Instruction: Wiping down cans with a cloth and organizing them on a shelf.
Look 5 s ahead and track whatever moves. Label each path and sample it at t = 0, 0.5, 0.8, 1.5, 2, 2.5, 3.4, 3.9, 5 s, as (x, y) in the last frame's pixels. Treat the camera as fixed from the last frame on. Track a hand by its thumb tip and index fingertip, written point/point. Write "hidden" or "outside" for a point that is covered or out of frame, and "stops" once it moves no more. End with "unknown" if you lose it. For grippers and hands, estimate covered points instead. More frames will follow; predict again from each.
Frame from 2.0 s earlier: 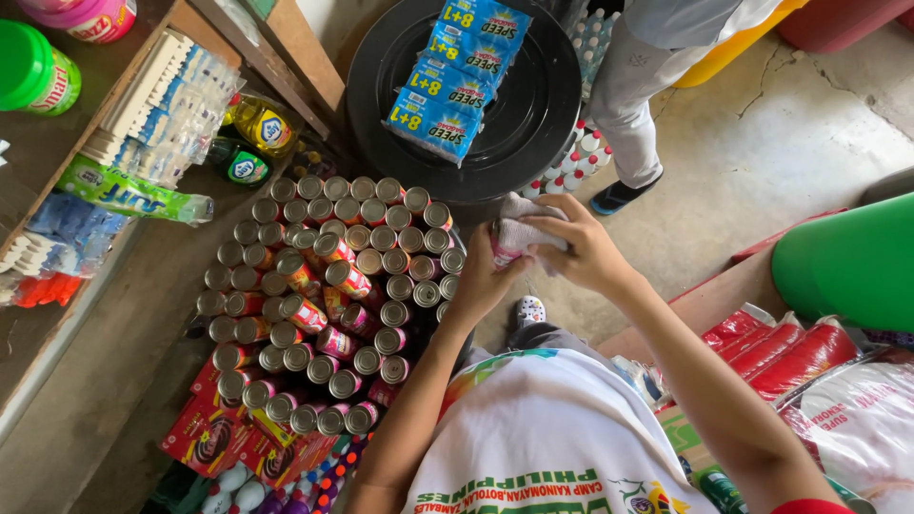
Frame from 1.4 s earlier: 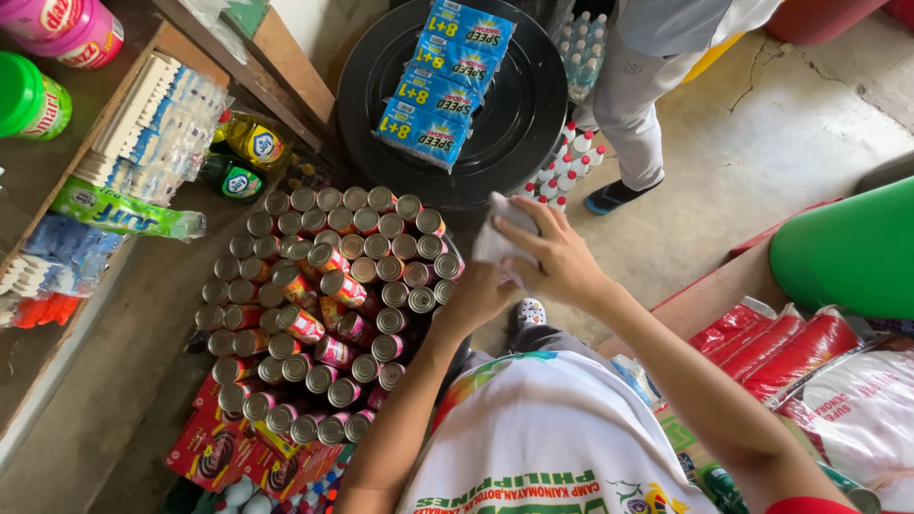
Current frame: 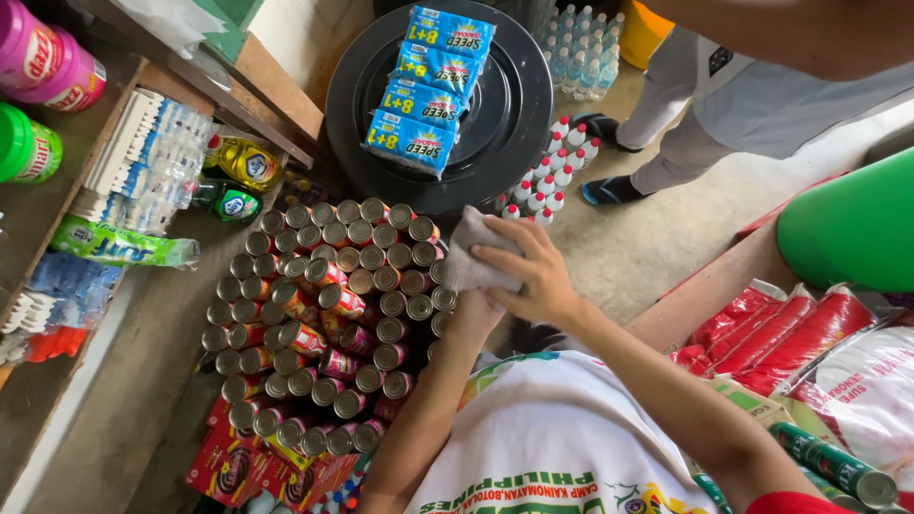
pale grey wiping cloth: (476, 254) (486, 241) (508, 245) (490, 231) (522, 231) (519, 253) (501, 241) (504, 213) (510, 279)
pink Bongga can: (466, 244) (458, 232) (470, 243) (490, 280) (498, 271) (502, 286) (483, 249) (508, 243) (446, 300)
left hand: (470, 234)/(493, 217) (434, 222)/(483, 211) (440, 226)/(477, 221) (466, 241)/(490, 224) (467, 241)/(509, 232) (483, 259)/(509, 246) (507, 257)/(481, 216) (540, 263)/(508, 215) (417, 334)/(398, 294)
right hand: (491, 291)/(478, 249) (480, 282)/(488, 216) (491, 258)/(492, 220) (490, 256)/(484, 194) (511, 250)/(523, 204) (517, 274)/(526, 218) (508, 255)/(481, 214) (510, 195)/(489, 210) (460, 324)/(440, 299)

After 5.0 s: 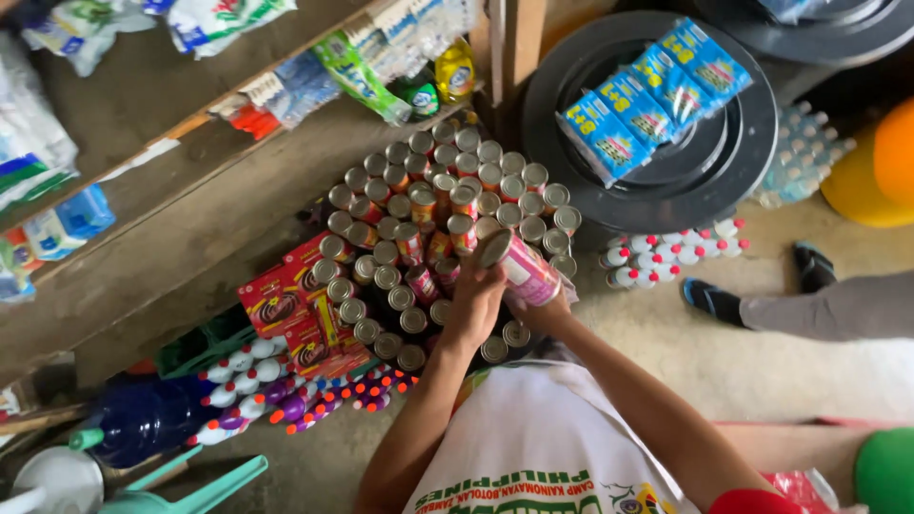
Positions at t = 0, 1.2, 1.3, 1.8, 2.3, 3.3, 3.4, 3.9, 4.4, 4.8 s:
pale grey wiping cloth: (561, 290) (495, 285) (495, 285) (495, 285) (495, 285) hidden hidden hidden hidden hidden
pink Bongga can: (521, 267) (424, 272) (405, 294) (258, 458) outside outside outside outside outside outside
left hand: (500, 274)/(498, 232) (469, 309)/(403, 306) (451, 325)/(382, 326) (278, 497)/(222, 490) outside outside outside outside outside outside
right hand: (505, 295)/(506, 263) (443, 300)/(434, 268) (426, 316)/(413, 286) (280, 446)/(265, 433) outside outside outside outside outside outside

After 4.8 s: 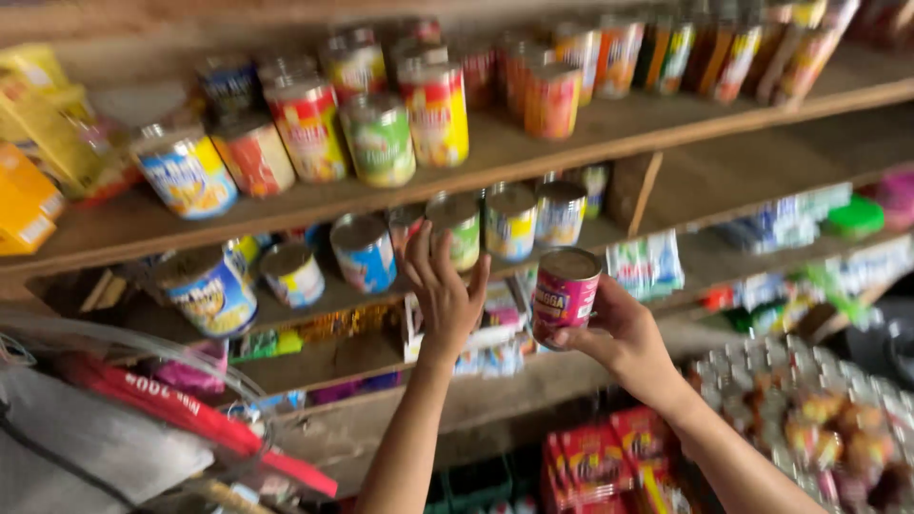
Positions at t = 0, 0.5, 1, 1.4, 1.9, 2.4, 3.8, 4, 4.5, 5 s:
pink Bongga can: (564, 297) outside outside outside outside outside hidden hidden outside outside
left hand: (484, 258)/(446, 233) (488, 242)/(456, 218) (488, 255)/(456, 236) (492, 255)/(460, 236) (497, 253)/(463, 232) (498, 254)/(466, 233) (498, 252)/(467, 234) (498, 252)/(467, 234) (497, 255)/(466, 240) (464, 268)/(450, 259)
right hand: (560, 337)/(562, 281) outside outside outside outside outside outside outside outside outside

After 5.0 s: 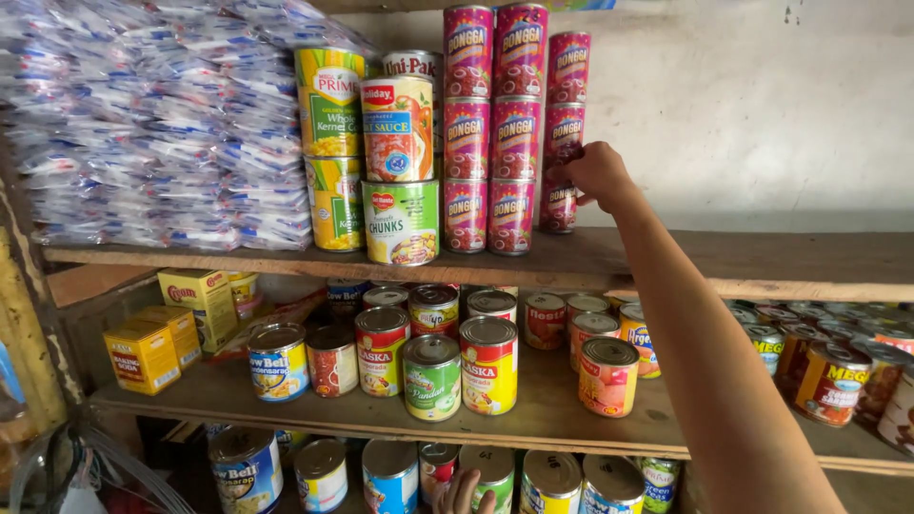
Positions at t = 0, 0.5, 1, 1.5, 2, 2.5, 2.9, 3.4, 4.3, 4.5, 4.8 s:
pink Bongga can: (568, 67) (555, 73) (560, 81) (558, 70) (556, 71) (559, 81) (560, 70) (554, 71) (559, 95) (559, 95) hidden
pink Bongga can: (564, 136) (551, 136) (553, 144) (550, 135) (550, 136) (552, 146) (553, 138) (547, 138) (553, 151) stops
left hand: (501, 500)/(486, 485) (516, 511)/(487, 488) (490, 497)/(483, 485) (484, 501)/(472, 489) (502, 509)/(478, 490) (503, 505)/(478, 488) (500, 502)/(480, 488) (506, 504)/(477, 486) (506, 503)/(475, 485) (514, 500)/(484, 479) (523, 496)/(499, 480)
right hand: (554, 172)/(558, 171) (538, 177)/(544, 174) (535, 192)/(548, 181) (535, 188)/(565, 170) (535, 191)/(564, 172) (536, 200)/(554, 191) (542, 216)/(548, 216) (539, 210)/(549, 212) (538, 222)/(572, 213) (579, 235)/(627, 189) (677, 369)/(790, 277)

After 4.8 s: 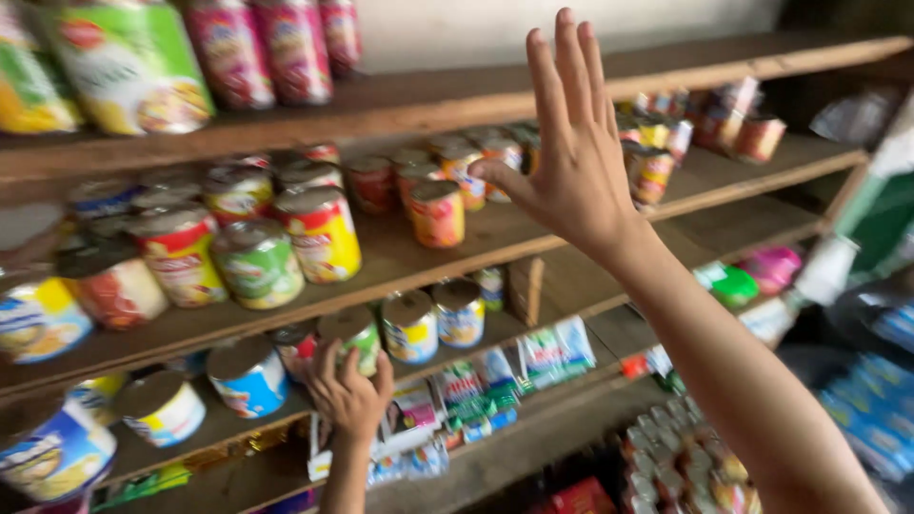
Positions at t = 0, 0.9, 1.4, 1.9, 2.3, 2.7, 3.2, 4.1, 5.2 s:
left hand: (380, 351)/(352, 347) outside outside outside outside outside outside outside outside
right hand: (474, 170)/(543, 40) outside outside outside outside outside outside outside outside

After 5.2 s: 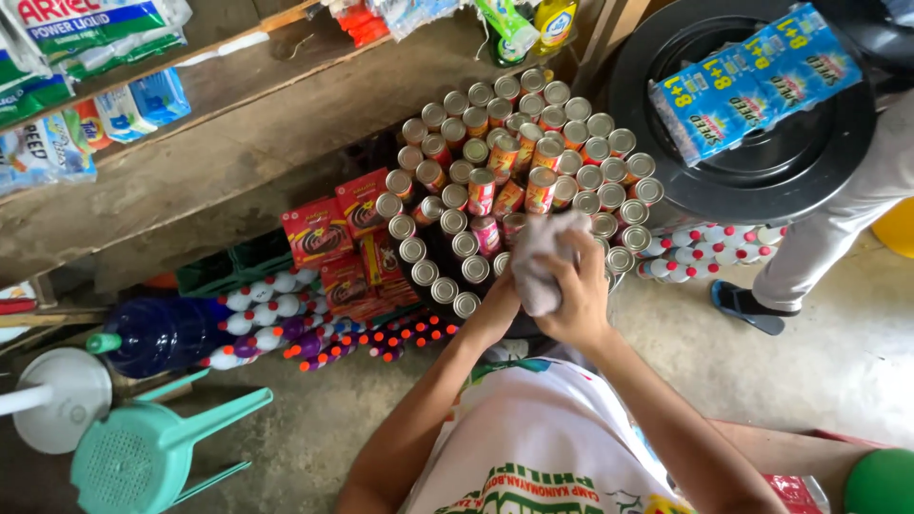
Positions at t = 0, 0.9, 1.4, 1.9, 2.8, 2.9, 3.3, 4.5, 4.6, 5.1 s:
pale grey wiping cloth: (543, 260) (557, 182) (535, 207) (575, 241) (670, 174) (636, 218) (643, 171) (653, 235) (658, 242) (664, 226)
pink Bongga can: hidden (535, 231) (551, 207) (572, 175) (596, 211) (587, 190) (583, 202) hidden hidden hidden
left hand: (535, 274)/(539, 247) (502, 212)/(533, 194) (552, 190)/(535, 163) (538, 172)/(568, 150) (576, 175)/(624, 169) (581, 175)/(635, 169) (570, 169)/(613, 161) (647, 270)/(660, 213) (648, 275)/(669, 222) (645, 273)/(660, 211)
right hand: (526, 289)/(544, 253) (543, 220)/(542, 167) (525, 233)/(530, 156) (565, 261)/(588, 200) (650, 190)/(680, 126) (624, 227)/(662, 165) (628, 194)/(649, 143) (651, 243)/(706, 192) (657, 254)/(709, 204) (658, 257)/(696, 196)

